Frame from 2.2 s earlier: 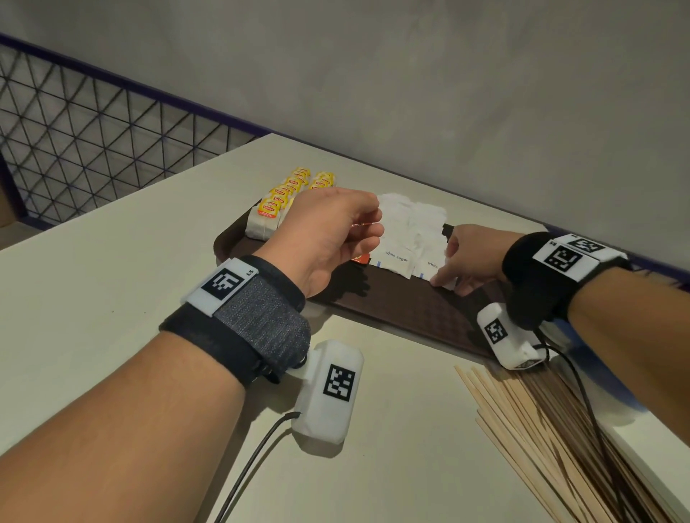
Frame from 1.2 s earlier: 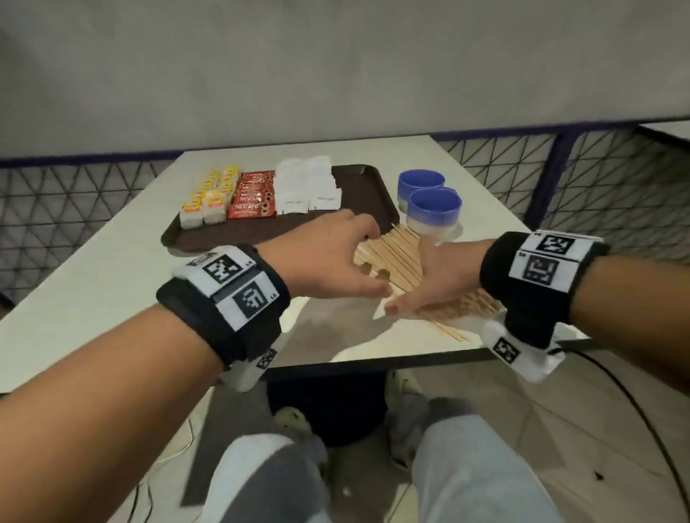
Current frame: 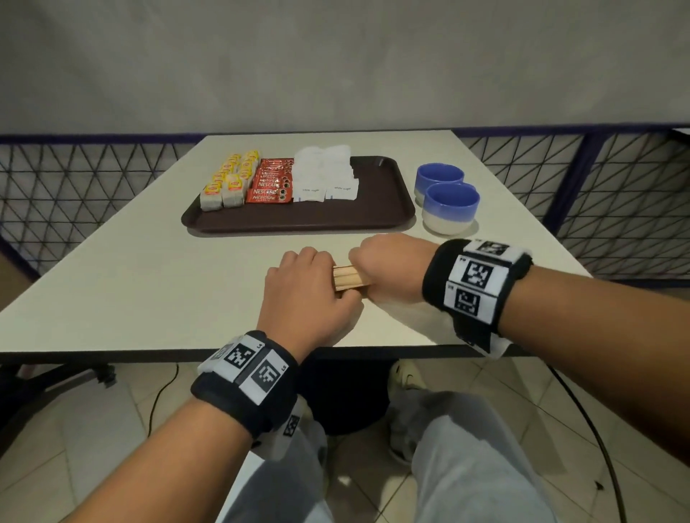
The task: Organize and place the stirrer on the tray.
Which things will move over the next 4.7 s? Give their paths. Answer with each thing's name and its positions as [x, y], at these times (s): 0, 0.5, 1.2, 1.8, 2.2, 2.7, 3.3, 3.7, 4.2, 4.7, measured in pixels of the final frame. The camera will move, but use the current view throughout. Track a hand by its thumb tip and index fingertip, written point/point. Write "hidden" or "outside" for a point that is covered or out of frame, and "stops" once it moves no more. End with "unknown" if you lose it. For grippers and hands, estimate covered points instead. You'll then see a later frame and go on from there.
bundle of wooden stirrers: [348, 277] [354, 274] [357, 275] [355, 294] [338, 260] [331, 197] [340, 216] [340, 247] [348, 258] [341, 227]
left hand: [349, 289]/[331, 285] [340, 283]/[339, 273] [336, 291]/[340, 273] [380, 347]/[338, 293] [314, 257]/[306, 252] [296, 23]/[310, 90] [369, 72]/[369, 93] [391, 137]/[363, 188] [392, 159]/[369, 144] [386, 219]/[365, 226]
right hand: [362, 284]/[367, 275] [363, 281]/[370, 278] [360, 290]/[369, 282] [364, 301]/[370, 298] [361, 277]/[363, 273] [291, 224]/[311, 229] [303, 251]/[316, 250] [306, 278]/[325, 278] [313, 294]/[336, 297] [313, 275]/[315, 262]

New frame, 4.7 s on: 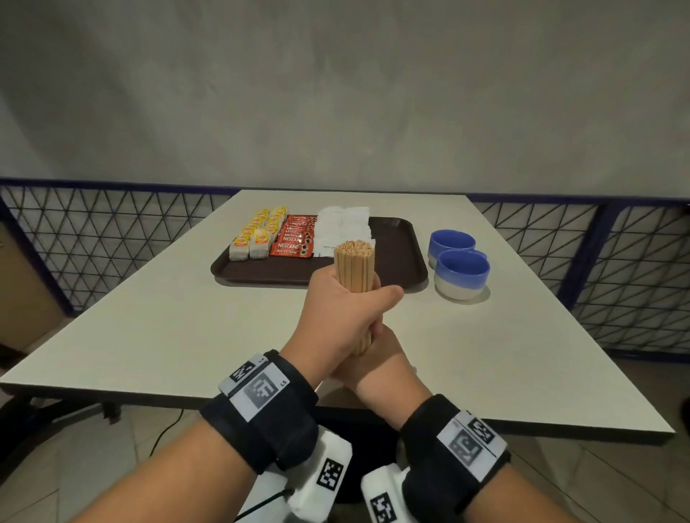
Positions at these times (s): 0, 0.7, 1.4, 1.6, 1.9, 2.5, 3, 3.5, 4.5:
bundle of wooden stirrers: [356, 286] [320, 338] [294, 280] [316, 216] [315, 166] [324, 187] [332, 200] [339, 217] [341, 209]
left hand: [397, 288]/[377, 294] [391, 328]/[375, 340] [383, 332]/[370, 328] [396, 297]/[389, 292] [399, 282]/[383, 270] [350, 221]/[350, 224] [324, 220]/[327, 222] [322, 221]/[324, 217] [314, 225]/[314, 226]
right hand: [326, 335]/[329, 323] [257, 250]/[301, 250] [303, 259]/[321, 226] [339, 221]/[352, 224] [351, 204]/[365, 203] [368, 212]/[368, 209] [384, 238]/[387, 236] [371, 234]/[388, 228] [380, 249]/[379, 250]

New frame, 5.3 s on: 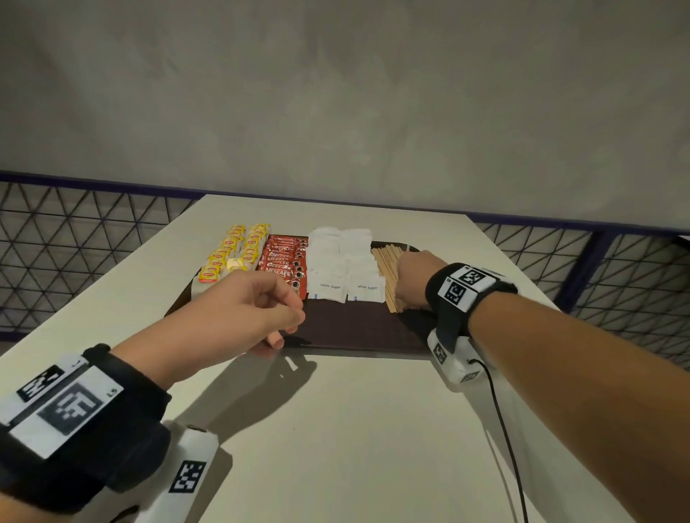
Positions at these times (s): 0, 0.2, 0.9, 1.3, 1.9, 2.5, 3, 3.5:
bundle of wooden stirrers: [392, 276] [393, 277] [396, 274] [316, 223] stops
dark brown plastic tray: [318, 297] [318, 297] [314, 298] [320, 295] [295, 277] [278, 243] [270, 229] [270, 228]
left hand: [299, 315]/[300, 315] [310, 321]/[306, 319] [270, 348]/[300, 342] [232, 343]/[236, 345] [182, 303]/[193, 302] [198, 279]/[191, 276] [213, 258]/[199, 250] [216, 261]/[194, 256]
right hand: [408, 286]/[410, 289] [408, 288]/[408, 291] [400, 299]/[400, 288] [422, 350]/[402, 350] [386, 316]/[381, 319] [345, 269]/[348, 270] [330, 248]/[331, 249] [336, 249]/[333, 250]

